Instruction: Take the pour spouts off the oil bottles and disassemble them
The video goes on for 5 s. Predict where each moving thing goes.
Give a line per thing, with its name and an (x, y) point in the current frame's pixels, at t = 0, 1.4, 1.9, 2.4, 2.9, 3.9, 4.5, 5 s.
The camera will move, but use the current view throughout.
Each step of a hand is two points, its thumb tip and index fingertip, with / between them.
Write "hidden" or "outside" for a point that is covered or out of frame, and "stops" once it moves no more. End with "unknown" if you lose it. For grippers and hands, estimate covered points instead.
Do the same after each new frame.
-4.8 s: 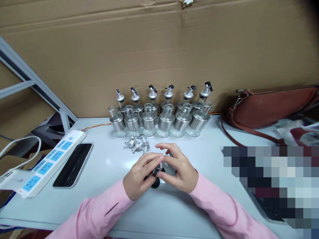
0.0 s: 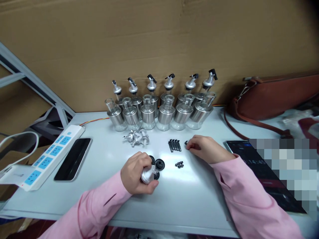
silver pour spout body: (148, 175) (152, 174) (152, 170) (151, 164) (152, 166) (153, 168) (150, 164) (152, 166)
black spout lever: (186, 143) hidden hidden (180, 145) stops
small black spout cap: hidden hidden hidden (159, 164) (158, 164) hidden hidden (179, 155)
left hand: (158, 181)/(153, 171) (159, 182)/(156, 172) (154, 170)/(158, 167) (155, 165)/(156, 163) (155, 166)/(157, 167) (155, 168)/(158, 167) (154, 165)/(154, 165) (155, 165)/(155, 166)
right hand: (194, 148)/(187, 150) (177, 151)/(168, 150) (172, 151)/(165, 149) (158, 168)/(156, 163) (158, 168)/(156, 165) (157, 167)/(154, 168) (163, 162)/(161, 167) (177, 158)/(178, 153)

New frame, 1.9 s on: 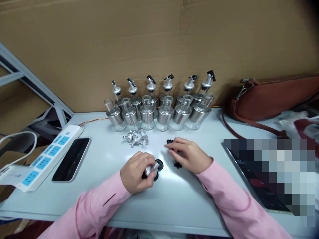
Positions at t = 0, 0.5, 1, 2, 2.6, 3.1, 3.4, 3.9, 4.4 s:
small black spout cap: hidden (157, 164) (156, 164) hidden hidden (177, 155) (186, 160) (182, 162) (183, 164)
right hand: (171, 151)/(164, 149) (157, 167)/(155, 163) (156, 168)/(154, 164) (156, 167)/(152, 168) (162, 161)/(160, 167) (175, 158)/(177, 153) (186, 164)/(185, 162) (188, 167)/(179, 163) (189, 165)/(186, 164)

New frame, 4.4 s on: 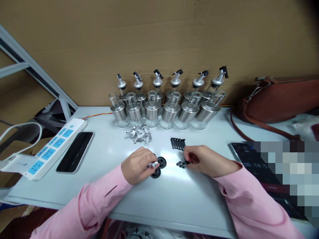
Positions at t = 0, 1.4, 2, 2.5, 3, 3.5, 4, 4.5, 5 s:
silver pour spout body: (154, 164) (154, 164) (155, 165) (155, 164) (154, 164) (158, 155) (158, 160) (159, 165) (160, 165)
black rubber stopper: hidden hidden hidden hidden hidden (165, 156) (165, 159) (165, 163) (165, 163)
left hand: (158, 163)/(158, 163) (158, 163)/(158, 164) (158, 164)/(159, 165) (158, 164)/(159, 164) (159, 164)/(159, 163) (153, 157)/(154, 156) (161, 167)/(162, 155) (163, 168)/(162, 160) (164, 172)/(164, 156)
right hand: (193, 164)/(189, 163) (186, 169)/(178, 161) (175, 166)/(175, 165) (181, 172)/(178, 163) (177, 170)/(176, 163) (169, 157)/(167, 151) (166, 160)/(163, 156) (162, 168)/(165, 165) (160, 166)/(165, 169)

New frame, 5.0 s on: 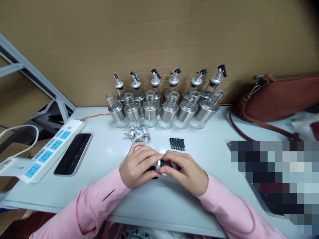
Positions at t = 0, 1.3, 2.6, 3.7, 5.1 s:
silver pour spout body: (158, 166) (154, 161) (155, 163) (148, 165) hidden
black rubber stopper: (163, 164) (161, 162) (161, 163) (153, 165) (162, 153)
left hand: (163, 174)/(162, 158) (162, 174)/(161, 157) (159, 174)/(159, 154) (151, 176)/(153, 156) (150, 137)/(150, 126)
right hand: (158, 168)/(164, 170) (160, 165)/(164, 169) (159, 166)/(166, 172) (153, 167)/(157, 164) (166, 152)/(158, 153)

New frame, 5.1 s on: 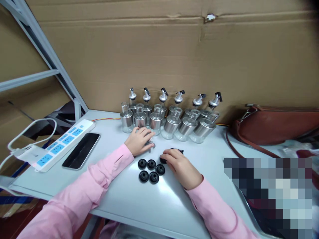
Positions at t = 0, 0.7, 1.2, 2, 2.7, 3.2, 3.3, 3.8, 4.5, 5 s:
glass oil bottle with steel sleeve: (206, 115) (206, 115) (206, 115) (227, 116) (189, 186) (197, 179) (197, 179) (203, 158) (208, 117) (203, 114)
silver pour spout with black stopper: (214, 102) (214, 102) (214, 102) (262, 94) (176, 173) (162, 173) (162, 173) (158, 169) (156, 160) (157, 168)
black spout lever: (219, 96) (219, 96) (219, 96) (273, 84) (170, 173) (156, 175) (156, 175) hidden hidden (154, 160)
left hand: (153, 144)/(155, 134) (152, 143)/(153, 135) (143, 142)/(146, 136) (146, 147)/(150, 141) (153, 180)/(157, 154) (158, 175)/(159, 168) (157, 175)/(158, 167) (153, 174)/(155, 165) (153, 162)/(155, 159) (159, 169)/(154, 162)
right hand: (168, 159)/(160, 159) (161, 176)/(156, 163) (231, 126)/(234, 120) (242, 98)/(250, 97) (176, 178)/(173, 159) (165, 180)/(163, 163) (165, 180)/(163, 160) (198, 145)/(202, 136) (204, 119)/(215, 108) (161, 163)/(158, 158)

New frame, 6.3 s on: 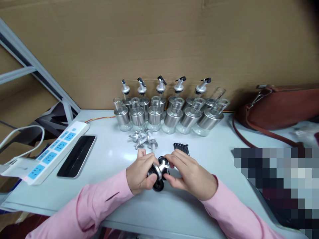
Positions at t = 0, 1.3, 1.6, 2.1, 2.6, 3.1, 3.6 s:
silver pour spout with black stopper: (159, 171) (160, 177) (160, 182) (155, 163) (159, 172) stops
black spout lever: (164, 161) (172, 181) (178, 190) (185, 149) stops
left hand: (158, 175)/(154, 171) (158, 173)/(156, 181) (159, 173)/(156, 185) (153, 165)/(153, 166) (158, 176)/(157, 171) stops
right hand: (163, 171)/(163, 163) (165, 185)/(170, 180) (182, 179)/(180, 188) (193, 141)/(188, 143) (181, 148)/(178, 149) (181, 148)/(181, 148) (181, 148)/(180, 146)

